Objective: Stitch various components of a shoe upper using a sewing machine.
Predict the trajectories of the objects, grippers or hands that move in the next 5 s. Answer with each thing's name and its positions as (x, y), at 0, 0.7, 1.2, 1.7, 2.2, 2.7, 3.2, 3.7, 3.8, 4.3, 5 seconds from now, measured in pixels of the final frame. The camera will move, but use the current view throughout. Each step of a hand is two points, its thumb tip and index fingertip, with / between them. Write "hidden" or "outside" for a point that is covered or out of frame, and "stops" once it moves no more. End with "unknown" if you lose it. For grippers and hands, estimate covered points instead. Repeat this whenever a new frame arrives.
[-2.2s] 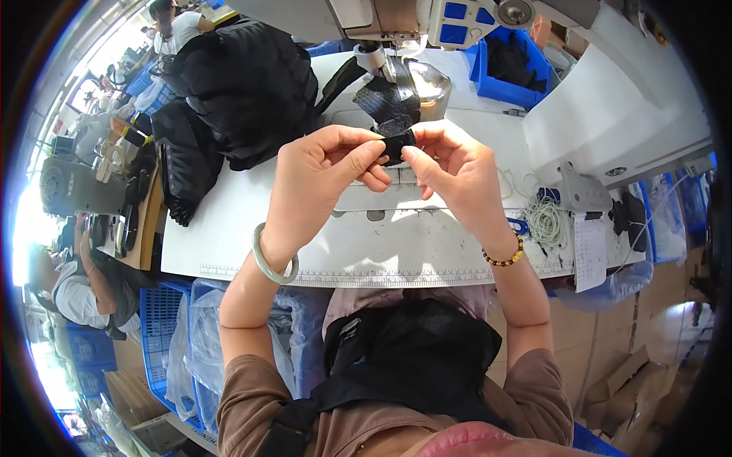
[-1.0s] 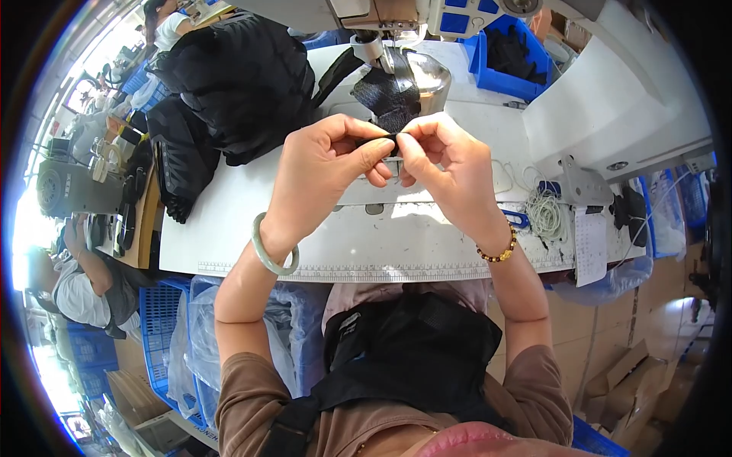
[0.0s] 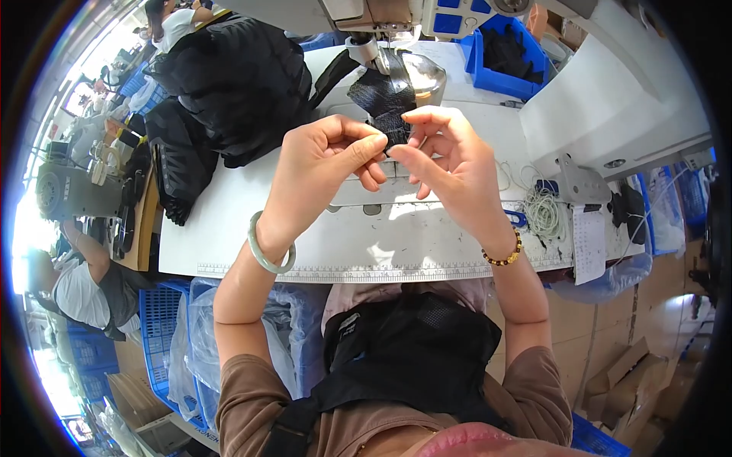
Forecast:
black mesh shoe upper: (381, 88) (377, 122) (375, 127) (377, 131) (375, 136) (375, 136) (371, 137) (367, 139) stops
short black webbing strip: (395, 134) (365, 101) (393, 116) (395, 109) (394, 111) (394, 114) (391, 110) (392, 84) (391, 85) (389, 88) hidden
left hand: (380, 139)/(379, 143) (345, 104)/(352, 107) (373, 113)/(370, 117) (381, 111)/(377, 117) (378, 112)/(375, 126) (379, 111)/(366, 127) (378, 103)/(360, 120) (376, 72)/(379, 79) (374, 76)/(378, 80) (370, 76)/(377, 79) (369, 60)/(365, 70)
right hand: (409, 138)/(406, 136) (418, 126)/(412, 128) (401, 140)/(397, 119) (403, 123)/(400, 121) (405, 120)/(402, 120) (420, 131)/(415, 120) (416, 131)/(410, 139) (420, 118)/(405, 105) (418, 118)/(404, 105) (424, 119)/(405, 103) (425, 113)/(411, 90)

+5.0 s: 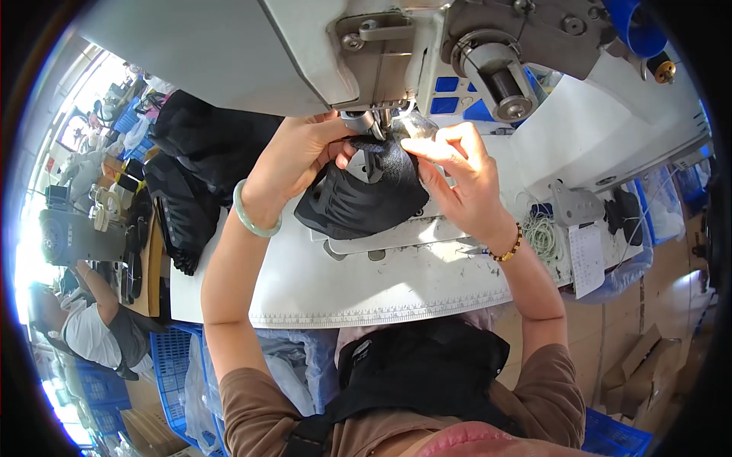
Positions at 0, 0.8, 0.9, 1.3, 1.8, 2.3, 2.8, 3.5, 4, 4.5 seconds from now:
black mesh shoe upper: (366, 195) (368, 204) (369, 206) (341, 225) (271, 272) (271, 266) (280, 273) (271, 291) (280, 277) (277, 275)
short black webbing strip: hidden hidden hidden hidden hidden (299, 257) (311, 276) (302, 323) (309, 303) (306, 299)
left hand: (364, 116)/(360, 127) (360, 125)/(364, 130) (361, 126)/(364, 132) (339, 248)/(335, 238) (316, 311)/(321, 293) (300, 271)/(306, 267) (307, 272)/(310, 266) (280, 325)/(311, 333) (302, 307)/(318, 309) (296, 308)/(314, 303)
right hand: (421, 164)/(407, 145) (423, 172)/(411, 154) (426, 173)/(416, 156) (364, 229)/(344, 205) (302, 250)/(305, 233) (319, 290)/(293, 280) (347, 307)/(310, 311) (313, 306)/(298, 302) (318, 303)/(311, 295) (319, 300)/(307, 286)

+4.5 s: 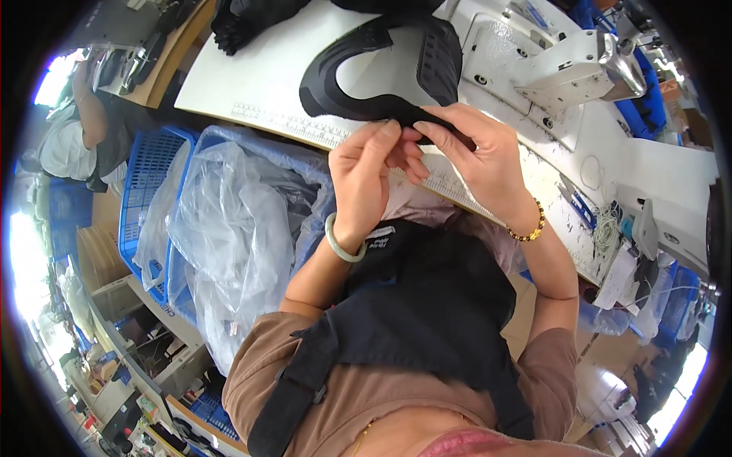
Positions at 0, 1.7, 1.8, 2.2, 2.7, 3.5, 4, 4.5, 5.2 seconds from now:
left hand: (384, 127)/(409, 134) (172, 15)/(173, 16) (152, 17)/(159, 14) (388, 8)/(394, 13) (394, 4)/(392, 19) (393, 11)/(390, 24) (416, 25)/(413, 37) (417, 28)/(413, 38) (416, 37)/(413, 43)
right hand: (424, 133)/(419, 110) (390, 135)/(394, 131) (551, 127)/(548, 130) (629, 68)/(634, 79) (618, 53)/(635, 70) (628, 68)/(632, 75) (625, 71)/(625, 75) (631, 63)/(633, 64) (616, 61)/(626, 67)

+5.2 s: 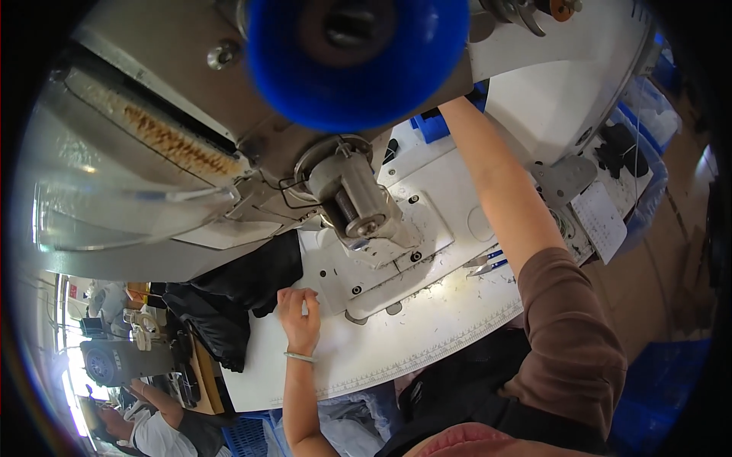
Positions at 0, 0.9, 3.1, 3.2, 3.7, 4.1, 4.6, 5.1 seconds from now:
bunch of black webbing strips: hidden (417, 97) (453, 230) stops
black mesh shoe upper: hidden hidden (198, 236) (200, 228) (117, 361) (310, 294) (342, 245) (340, 249)
left hand: (307, 293)/(310, 297) (307, 292)/(312, 294) (152, 250)/(154, 232) (138, 234)/(144, 218) (101, 388)/(75, 384) (279, 287)/(263, 278) (316, 203)/(316, 199) (324, 268)/(317, 262)
right hand: (411, 78)/(420, 66) (401, 53)/(413, 33) (487, 185)/(468, 153) (491, 198)/(491, 172) (429, 295)/(450, 279) (359, 332)/(364, 335) (363, 252)/(362, 262) (452, 185)/(453, 181)

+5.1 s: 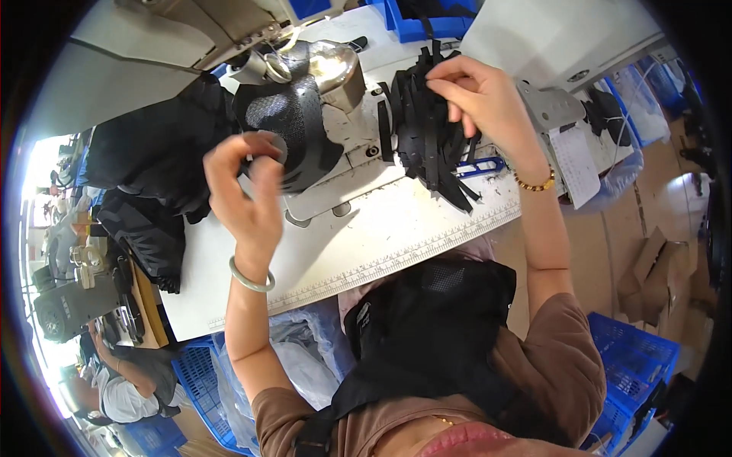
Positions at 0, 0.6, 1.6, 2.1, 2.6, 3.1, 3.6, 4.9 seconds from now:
black mesh shoe upper: (291, 128) (291, 128) (291, 128) (291, 128) (291, 128) (291, 128) (291, 128) (304, 145)
short black webbing strip: hidden hidden (398, 204) (382, 193) (373, 195) (376, 199) (377, 183) (291, 103)
left hand: (269, 150)/(260, 145) (371, 224)/(371, 214) (365, 195)/(385, 172) (376, 193)/(375, 173) (365, 192)/(366, 184) (363, 201)/(362, 202) (359, 192)/(360, 189) (272, 108)/(279, 121)
right hand: (433, 83)/(433, 83) (422, 110)/(415, 98) (404, 197)/(403, 194) (391, 187)/(394, 178) (380, 188)/(385, 163) (387, 200)/(364, 166) (388, 205)/(373, 178) (336, 151)/(304, 99)

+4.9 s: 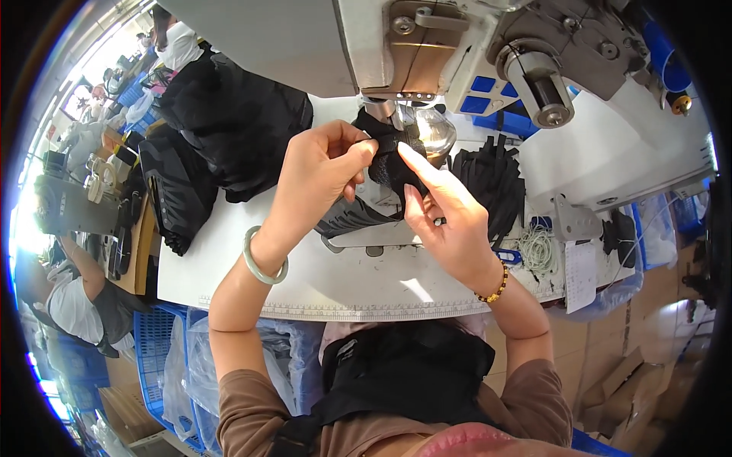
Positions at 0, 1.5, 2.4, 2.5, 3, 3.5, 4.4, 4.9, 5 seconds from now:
black mesh shoe upper: (377, 183) (385, 182) (378, 188) (378, 188) (382, 192) (380, 201) (276, 255) (290, 251) (290, 251)
short black webbing strip: (388, 144) (396, 138) hidden hidden hidden hidden (284, 247) (319, 266) (319, 266)
left hand: (371, 141)/(368, 153) (381, 129)/(376, 143) (377, 116)/(373, 133) (378, 113)/(366, 132) (375, 125)/(381, 135) (367, 141)/(368, 151) (293, 272)/(311, 263) (311, 261)/(317, 258) (311, 263)/(319, 262)
right hand: (405, 201)/(404, 149) (408, 193)/(412, 144) (415, 180)/(437, 161) (417, 179)/(439, 165) (414, 190)/(436, 180) (446, 178)/(441, 152) (310, 264)/(308, 235) (350, 281)/(320, 291) (350, 280)/(320, 290)

